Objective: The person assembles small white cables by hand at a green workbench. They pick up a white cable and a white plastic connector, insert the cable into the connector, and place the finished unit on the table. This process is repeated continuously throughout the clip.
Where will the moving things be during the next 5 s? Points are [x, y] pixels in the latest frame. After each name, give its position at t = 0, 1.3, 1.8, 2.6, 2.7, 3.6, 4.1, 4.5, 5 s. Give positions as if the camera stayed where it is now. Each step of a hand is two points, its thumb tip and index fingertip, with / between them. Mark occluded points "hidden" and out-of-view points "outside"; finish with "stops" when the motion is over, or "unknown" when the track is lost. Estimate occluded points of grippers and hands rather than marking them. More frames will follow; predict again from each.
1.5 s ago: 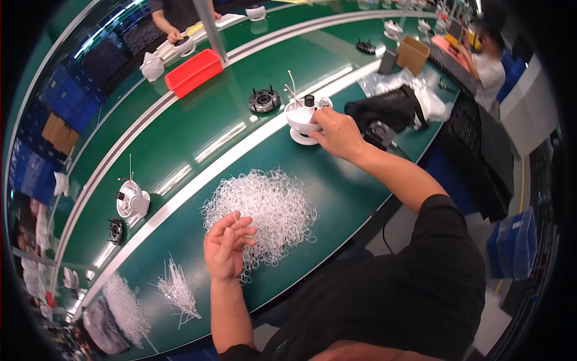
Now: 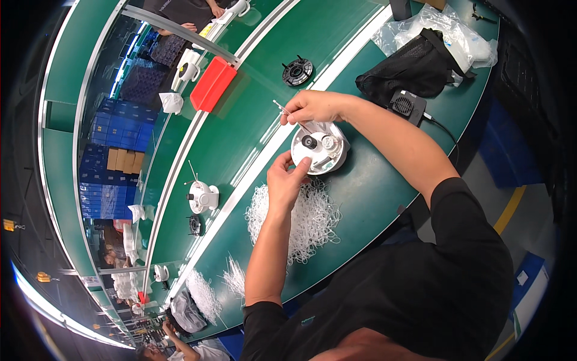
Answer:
white round plastic housing with wires: [319, 149] [317, 148] [319, 146] [317, 156] [316, 155] [269, 72] [332, 13] stops
white round plastic housing with wires: [203, 196] [203, 196] [203, 196] [203, 196] [203, 196] [242, 142] [313, 135] [321, 138] [319, 141]
looped white cable tie: hidden [285, 121] [300, 129] [298, 135] [296, 133] hidden hidden hidden hidden
left hand: [308, 158]/[299, 152] [286, 125]/[284, 125] [297, 133]/[295, 132] [291, 140]/[287, 141] [292, 139]/[288, 140] [231, 158]/[232, 151] [293, 156]/[294, 142] [285, 164]/[281, 163] [289, 171]/[285, 168]
right hand: [290, 123]/[285, 125] [291, 122]/[282, 115] [287, 106]/[290, 112] [316, 134]/[313, 130] [314, 132]/[310, 126] [268, 68]/[278, 58] [294, 116]/[292, 115] [308, 104]/[305, 105] [309, 111]/[305, 111]

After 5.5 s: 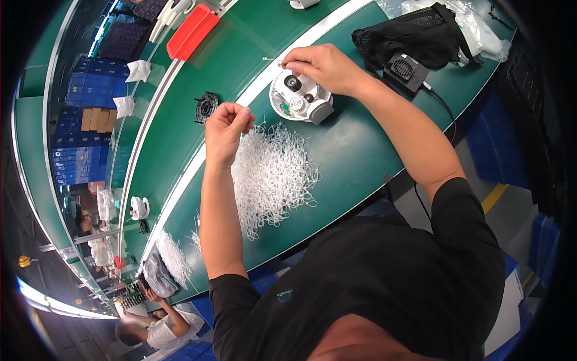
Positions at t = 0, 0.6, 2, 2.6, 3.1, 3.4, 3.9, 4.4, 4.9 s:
white round plastic housing with wires: [301, 95] [305, 90] [306, 96] [300, 95] [187, 85] [198, 83] [195, 61] stops
looped white cable tie: [253, 122] [271, 76] [287, 76] hidden hidden hidden hidden hidden hidden
looped white cable tie: hidden hidden hidden hidden hidden hidden hidden [254, 100] [284, 91]
left hand: [248, 108]/[245, 112] [262, 73]/[260, 68] [276, 86]/[277, 83] [269, 99]/[276, 102] [186, 99]/[192, 95] [197, 90]/[205, 94] [272, 126]/[268, 116] [244, 96]/[246, 94] [276, 88]/[277, 88]
right hand: [290, 66]/[286, 63] [287, 69]/[287, 67] [296, 81]/[294, 73] [290, 55]/[289, 50] [294, 63]/[298, 62] [298, 68]/[301, 64] [295, 72]/[297, 67] [279, 80]/[277, 71] [286, 88]/[283, 84]

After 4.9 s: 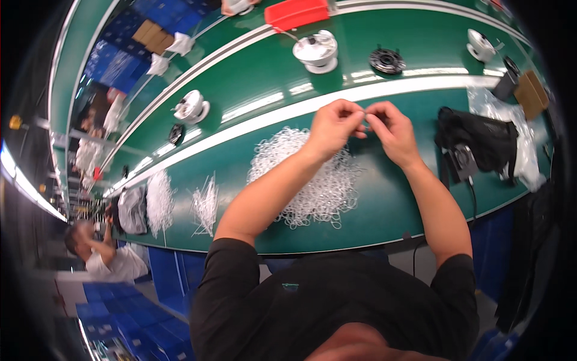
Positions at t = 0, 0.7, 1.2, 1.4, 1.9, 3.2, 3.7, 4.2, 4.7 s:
white round plastic housing with wires: [191, 107] [191, 107] [191, 107] [191, 107] [214, 95] [389, 130] [393, 128] stops
looped white cable tie: [365, 119] [358, 130] hidden hidden hidden [343, 97] [363, 87] [371, 93] hidden
left hand: [361, 112]/[360, 112] [358, 138]/[357, 134] [255, 98]/[260, 95] [162, 89]/[168, 91] [210, 96]/[211, 95] [341, 95]/[340, 91] [358, 85]/[354, 75] [367, 97]/[366, 93] [359, 107]/[366, 104]
right hand: [369, 118]/[368, 113] [365, 128]/[362, 124] [374, 122]/[374, 117] [370, 122]/[370, 118] [366, 130]/[368, 125] [380, 92]/[373, 93] [375, 96]/[370, 93] [377, 98]/[372, 95] [391, 84]/[382, 87]

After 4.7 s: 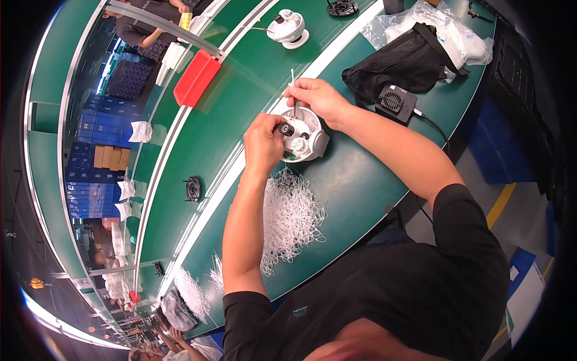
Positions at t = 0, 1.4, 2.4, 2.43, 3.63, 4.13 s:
white round plastic housing with wires: [300, 135] [252, 103] [205, 134] stops
white cable tie: hidden hidden hidden hidden [214, 254] [206, 242]
left hand: [278, 130]/[282, 123] [236, 117]/[244, 118] [209, 258]/[208, 261] [211, 260]/[210, 262] [209, 254]/[210, 254] [193, 246]/[193, 244]
right hand: [289, 91]/[285, 99] [295, 96]/[298, 96] [307, 93]/[305, 88] [308, 93]/[306, 88] [307, 98]/[308, 95] [264, 142]/[260, 132]

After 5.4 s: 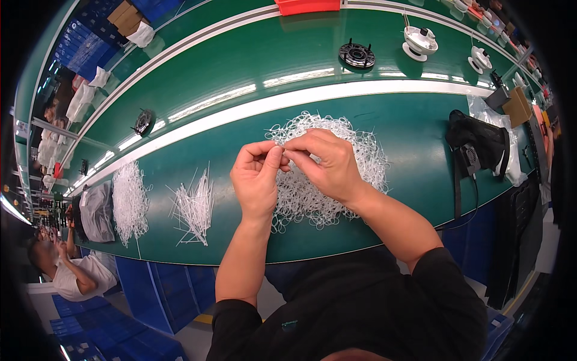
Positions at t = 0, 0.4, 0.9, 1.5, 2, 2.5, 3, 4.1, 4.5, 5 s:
white cable tie: [282, 148] [287, 148] [293, 144] hidden hidden hidden hidden hidden hidden hidden
white cable tie: hidden hidden hidden hidden hidden [216, 160] [276, 165] [280, 157] hidden hidden
left hand: [276, 149]/[274, 145] [280, 149]/[277, 146] [292, 145]/[290, 141] [193, 161]/[186, 165] [182, 174]/[178, 179] [192, 144]/[194, 144] [262, 155]/[258, 151] [278, 159]/[277, 155] [256, 161]/[254, 158] [184, 181]/[180, 184]
right hand: [292, 152]/[291, 149] [295, 150]/[296, 148] [298, 148]/[298, 143] [301, 142]/[303, 135] [301, 144]/[303, 140] [288, 159]/[291, 146] [287, 169]/[284, 162] [291, 158]/[290, 156] [295, 153]/[296, 148] [294, 153]/[296, 152]

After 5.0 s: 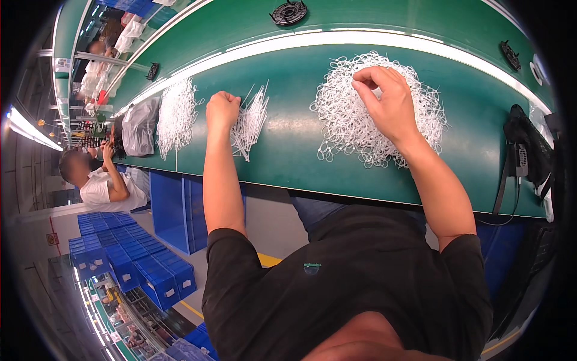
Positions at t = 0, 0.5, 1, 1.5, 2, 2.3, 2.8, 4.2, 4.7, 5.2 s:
white cable tie: hidden [242, 78] [340, 85] [337, 87] [347, 86] [341, 87] [342, 85] hidden hidden hidden
left hand: [237, 100]/[232, 102] [232, 65]/[235, 69] [328, 77]/[329, 72] [325, 77]/[322, 76] [343, 87]/[339, 84] [335, 84]/[331, 81] [340, 87]/[338, 84] [237, 103]/[233, 106] [228, 93]/[226, 95] [239, 72]/[240, 69]
right hand: [359, 84]/[360, 83] [353, 88]/[355, 80] [349, 95]/[350, 88] [349, 91]/[351, 85] [356, 87]/[359, 81] [351, 91]/[351, 87] [352, 90]/[352, 84] [355, 89]/[355, 86] [353, 89]/[354, 87] [349, 93]/[351, 86]

